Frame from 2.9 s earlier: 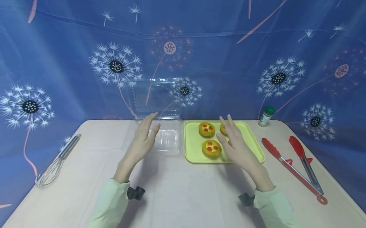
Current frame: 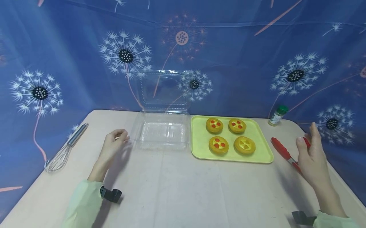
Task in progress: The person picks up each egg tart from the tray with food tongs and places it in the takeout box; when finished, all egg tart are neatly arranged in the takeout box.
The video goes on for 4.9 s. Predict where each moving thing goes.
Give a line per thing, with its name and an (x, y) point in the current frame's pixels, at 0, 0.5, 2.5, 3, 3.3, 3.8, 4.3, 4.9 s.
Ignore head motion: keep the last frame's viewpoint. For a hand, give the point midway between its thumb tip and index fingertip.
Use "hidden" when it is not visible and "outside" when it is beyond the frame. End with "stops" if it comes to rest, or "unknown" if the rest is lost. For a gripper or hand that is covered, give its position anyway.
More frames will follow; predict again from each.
red-tipped metal food tongs: (297, 165) (297, 165) hidden (299, 143) (278, 139) (267, 133) (260, 129) (256, 129)
left hand: (126, 131) (132, 135) stops
right hand: (313, 131) (319, 136) unknown

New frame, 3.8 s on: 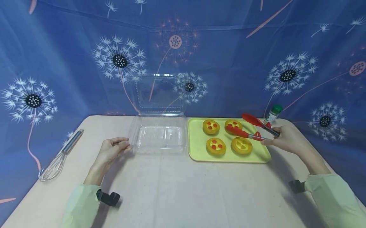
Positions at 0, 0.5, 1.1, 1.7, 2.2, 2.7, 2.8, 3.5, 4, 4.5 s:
red-tipped metal food tongs: (262, 132) (256, 129) (253, 129) (257, 126) (247, 125) (227, 127) (225, 128) (196, 131) (184, 134) (173, 136)
egg tart with red topping: (233, 125) (233, 125) (233, 126) (234, 119) (222, 115) (201, 118) (199, 119) (173, 127) (162, 132) (153, 136)
right hand: (274, 140) (269, 137) (266, 139) (267, 131) (256, 128) (236, 130) (233, 131) (205, 138) (192, 142) (182, 144)

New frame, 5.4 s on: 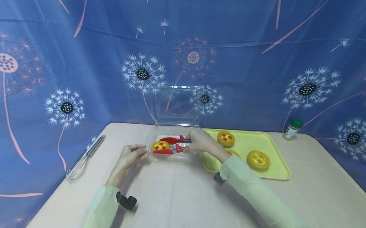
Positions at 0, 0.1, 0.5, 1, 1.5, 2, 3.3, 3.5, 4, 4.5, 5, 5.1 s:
red-tipped metal food tongs: (180, 145) (180, 145) (182, 144) (187, 140) (208, 136) (234, 139) (290, 165) (292, 168) (288, 171) (289, 172) (291, 169) (290, 167)
egg tart with yellow topping: (259, 160) (259, 160) (259, 160) (259, 160) (259, 160) (259, 160) (259, 160) (259, 160) (259, 160) (259, 157) (259, 152) (258, 150)
right hand: (191, 152) (190, 151) (194, 148) (197, 145) (218, 140) (244, 143) (302, 169) (304, 173) (300, 176) (301, 176) (302, 173) (301, 170)

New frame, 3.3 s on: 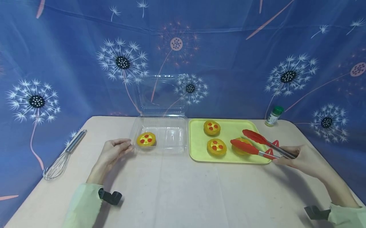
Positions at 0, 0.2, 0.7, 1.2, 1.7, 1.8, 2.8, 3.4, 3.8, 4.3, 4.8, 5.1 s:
red-tipped metal food tongs: (271, 151) (272, 154) (269, 157) (270, 157) (271, 155) (271, 153) (232, 137) (201, 133) (190, 132) (184, 132) stops
egg tart with yellow topping: (242, 146) (242, 146) (242, 146) (242, 146) (242, 142) (241, 140) (204, 127) (177, 127) (168, 129) (164, 130) stops
right hand: (282, 154) (283, 158) (280, 161) (280, 161) (282, 158) (281, 156) (242, 140) (210, 137) (197, 139) (195, 139) (190, 140) (190, 137)

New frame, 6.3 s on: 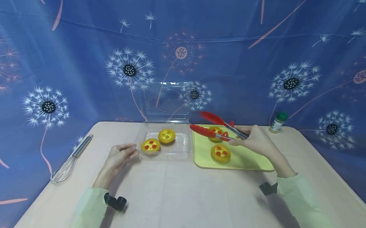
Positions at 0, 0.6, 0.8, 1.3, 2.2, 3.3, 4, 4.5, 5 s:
red-tipped metal food tongs: (228, 132) (241, 137) (240, 138) (237, 138) (235, 138) (215, 134) (198, 136) (195, 135) (192, 136)
egg tart with red topping: (216, 133) (216, 133) (216, 133) (216, 133) (216, 133) (192, 130) (179, 136) (179, 138) (176, 138)
right hand: (235, 135) (249, 141) (249, 142) (245, 145) (243, 144) (223, 137) (206, 142) (206, 143) (201, 141)

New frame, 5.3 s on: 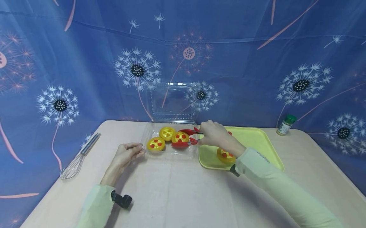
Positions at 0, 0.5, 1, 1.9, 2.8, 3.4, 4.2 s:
red-tipped metal food tongs: (196, 136) (198, 137) (198, 134) (201, 131) (240, 140) (253, 157) (252, 160)
right hand: (205, 143) (208, 141) (208, 139) (209, 139) (249, 145) (263, 161) (262, 165)

